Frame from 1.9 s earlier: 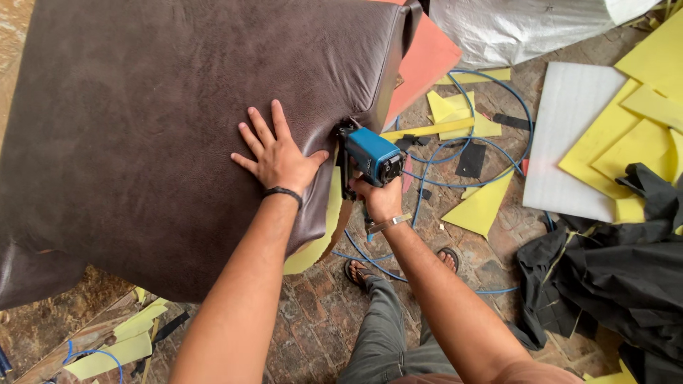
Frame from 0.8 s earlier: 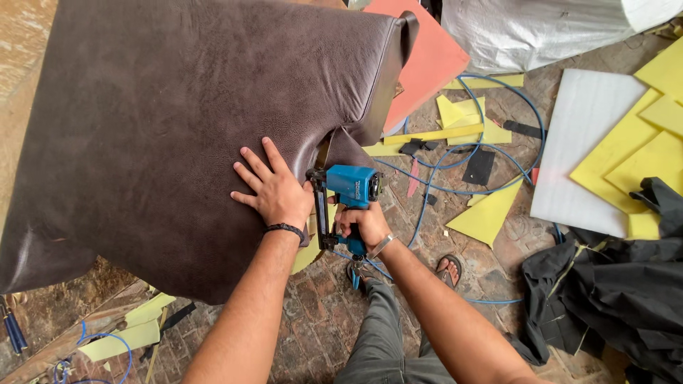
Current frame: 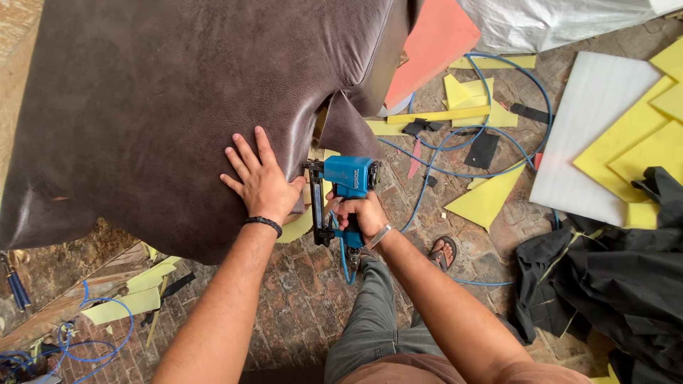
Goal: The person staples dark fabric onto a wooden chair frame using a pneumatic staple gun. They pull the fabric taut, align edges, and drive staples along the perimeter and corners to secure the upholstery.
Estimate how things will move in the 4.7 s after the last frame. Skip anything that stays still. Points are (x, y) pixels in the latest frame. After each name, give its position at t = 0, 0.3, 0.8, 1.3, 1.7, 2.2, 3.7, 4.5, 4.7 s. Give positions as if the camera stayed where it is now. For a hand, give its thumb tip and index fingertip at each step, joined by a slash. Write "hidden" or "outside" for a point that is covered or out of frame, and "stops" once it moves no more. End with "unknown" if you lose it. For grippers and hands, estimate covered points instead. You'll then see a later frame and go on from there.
blue pneumatic staple gun: (345, 187) (348, 192) (347, 198) (339, 203) (340, 196) (405, 233) outside (153, 172) (140, 151)
dark brown upholstery fabric: (197, 117) (203, 110) (186, 103) (179, 101) (183, 97) (207, 64) (207, 64) (261, 32) (256, 40)
left hand: (305, 181)/(258, 126) (301, 193)/(266, 135) (288, 193)/(294, 172) (293, 173)/(292, 149) (294, 167)/(286, 141) (328, 156)/(331, 143) (194, 350)/(239, 356) (102, 80)/outside (108, 86)/outside
right hand: (340, 210)/(329, 198) (341, 214)/(333, 203) (339, 222)/(331, 206) (330, 225)/(328, 201) (331, 218)/(323, 205) (397, 244)/(383, 220) outside/(244, 350) (139, 193)/(148, 191) (121, 166)/(134, 149)

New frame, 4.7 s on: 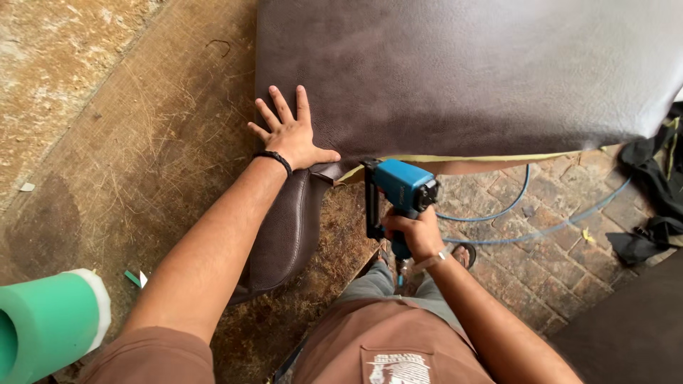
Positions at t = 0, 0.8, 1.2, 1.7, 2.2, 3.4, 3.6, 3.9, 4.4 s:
blue pneumatic staple gun: (401, 194) (367, 180) (366, 178) (366, 176) (364, 178) (442, 162) (447, 153) (451, 152) (484, 184)
dark brown upholstery fabric: (443, 77) (427, 78) (423, 76) (422, 74) (414, 76) (441, 50) (426, 49) stops
left hand: (336, 160)/(297, 87) (330, 154)/(294, 86) (327, 151)/(296, 87) (324, 150)/(296, 84) (315, 159)/(298, 90) (392, 113)/(407, 78) (392, 97)/(395, 59) (404, 124)/(422, 86) (412, 120)/(419, 80)
right hand: (385, 219)/(387, 200) (353, 200)/(350, 189) (349, 195)/(342, 178) (348, 194)/(340, 185) (353, 199)/(340, 184) (417, 153)/(423, 155) (419, 144)/(429, 145) (415, 143)/(424, 147) (452, 177)/(457, 186)

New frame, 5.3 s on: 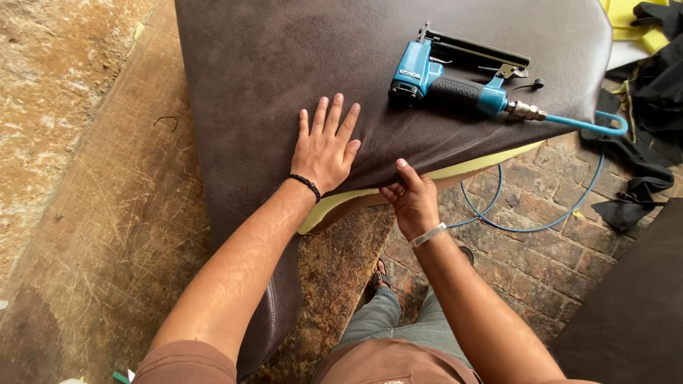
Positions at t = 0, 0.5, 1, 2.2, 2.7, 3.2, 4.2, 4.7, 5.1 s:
blue pneumatic staple gun: (454, 77) (454, 77) (454, 77) (420, 201) (420, 200) (413, 199) (377, 202) (373, 202) (467, 215)
dark brown upholstery fabric: (368, 91) (365, 91) (378, 86) (373, 73) (372, 77) (375, 76) (385, 72) (382, 75) (361, 72)
left hand: (358, 143)/(356, 107) (359, 146)/(355, 108) (366, 181)/(359, 106) (364, 169)/(361, 103) (364, 169)/(361, 102) (362, 170)/(362, 104) (336, 172)/(329, 114) (333, 174)/(331, 113) (402, 138)/(384, 93)
right hand: (399, 165)/(398, 171) (376, 170)/(376, 178) (378, 167)/(379, 177) (439, 216)/(423, 183) (441, 208)/(425, 180) (431, 211)/(416, 181) (394, 207)/(376, 181) (394, 210)/(381, 182) (448, 238)/(463, 233)

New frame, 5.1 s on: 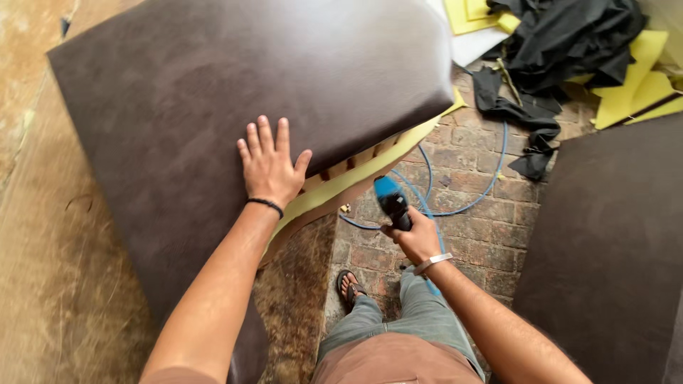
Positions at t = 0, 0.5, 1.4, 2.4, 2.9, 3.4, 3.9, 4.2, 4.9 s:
blue pneumatic staple gun: (393, 203) (441, 128) (421, 157) (397, 172) (375, 181) (362, 189) (356, 187) (359, 191) (414, 208)
dark brown upholstery fabric: (251, 107) (255, 99) (273, 80) (255, 83) (257, 92) (245, 97) (250, 94) (246, 93) (243, 96)
left hand: (309, 153)/(280, 118) (371, 127)/(368, 92) (389, 130)/(396, 70) (360, 149)/(367, 82) (343, 152)/(351, 90) (321, 157)/(324, 100) (319, 159)/(331, 99) (319, 137)/(329, 95) (371, 131)/(366, 95)
right hand: (384, 229)/(397, 220) (411, 132)/(421, 135) (411, 168)/(409, 169) (384, 184)/(380, 174) (358, 194)/(356, 180) (348, 202)/(343, 188) (338, 200)/(339, 187) (340, 204)/(339, 189) (401, 222)/(398, 207)

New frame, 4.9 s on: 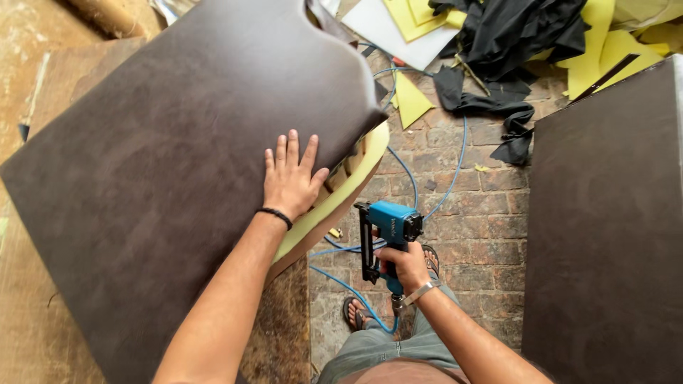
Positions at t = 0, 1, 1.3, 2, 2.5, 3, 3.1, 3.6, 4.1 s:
blue pneumatic staple gun: (387, 234) (435, 142) (426, 144) (431, 140) (434, 129) (427, 133) (427, 132) (436, 137) (427, 173)
dark brown upholstery fabric: (187, 171) (260, 126) (266, 128) (268, 118) (278, 110) (279, 105) (280, 107) (281, 98) (255, 122)
left hand: (326, 169)/(313, 134) (383, 139)/(363, 85) (385, 146)/(363, 85) (382, 127)/(357, 79) (387, 118)/(369, 78) (386, 119)/(368, 79) (386, 120)/(368, 80) (386, 119)/(373, 83) (377, 143)/(379, 132)
right hand: (377, 252)/(373, 235) (432, 164)/(417, 155) (424, 166)/(410, 159) (430, 158)/(415, 154) (430, 144)/(412, 142) (423, 145)/(405, 143) (424, 145)/(406, 144) (434, 151)/(415, 151) (423, 187)/(403, 181)

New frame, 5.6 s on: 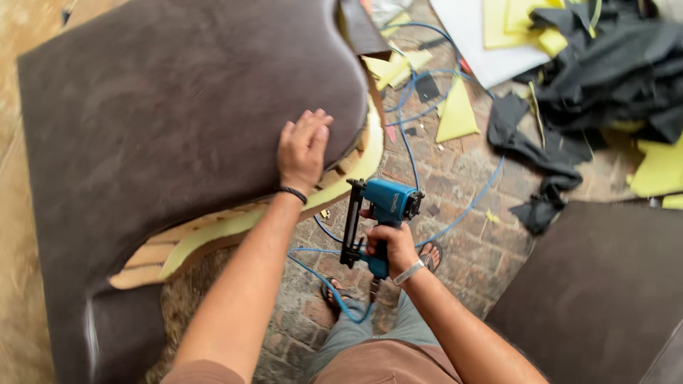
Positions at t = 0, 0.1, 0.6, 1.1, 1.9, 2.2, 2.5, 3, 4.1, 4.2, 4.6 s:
blue pneumatic staple gun: (383, 211) (368, 219) (298, 265) (163, 268) (118, 171) (118, 171) (118, 171) (164, 147) (151, 270) stops
dark brown upholstery fabric: (187, 123) (187, 123) (187, 123) (185, 129) (171, 131) (191, 138) (199, 140) (211, 136) (201, 146) stops
left hand: (324, 128)/(330, 120) (322, 155)/(327, 145) (170, 321)/(161, 312) (139, 261)/(138, 259) (138, 269)/(143, 269) (149, 255)/(115, 233) (164, 246)/(130, 213) (162, 239)/(132, 214) (157, 239)/(129, 215) stops
right hand: (371, 232)/(363, 216) (363, 239)/(356, 225) (314, 277)/(323, 282) (218, 285)/(200, 244) (155, 279)/(145, 261) (160, 248)/(156, 241) (159, 237)/(158, 234) (216, 165)/(190, 104) (188, 260)/(181, 258) (188, 259)/(180, 258) (194, 255)/(182, 256)

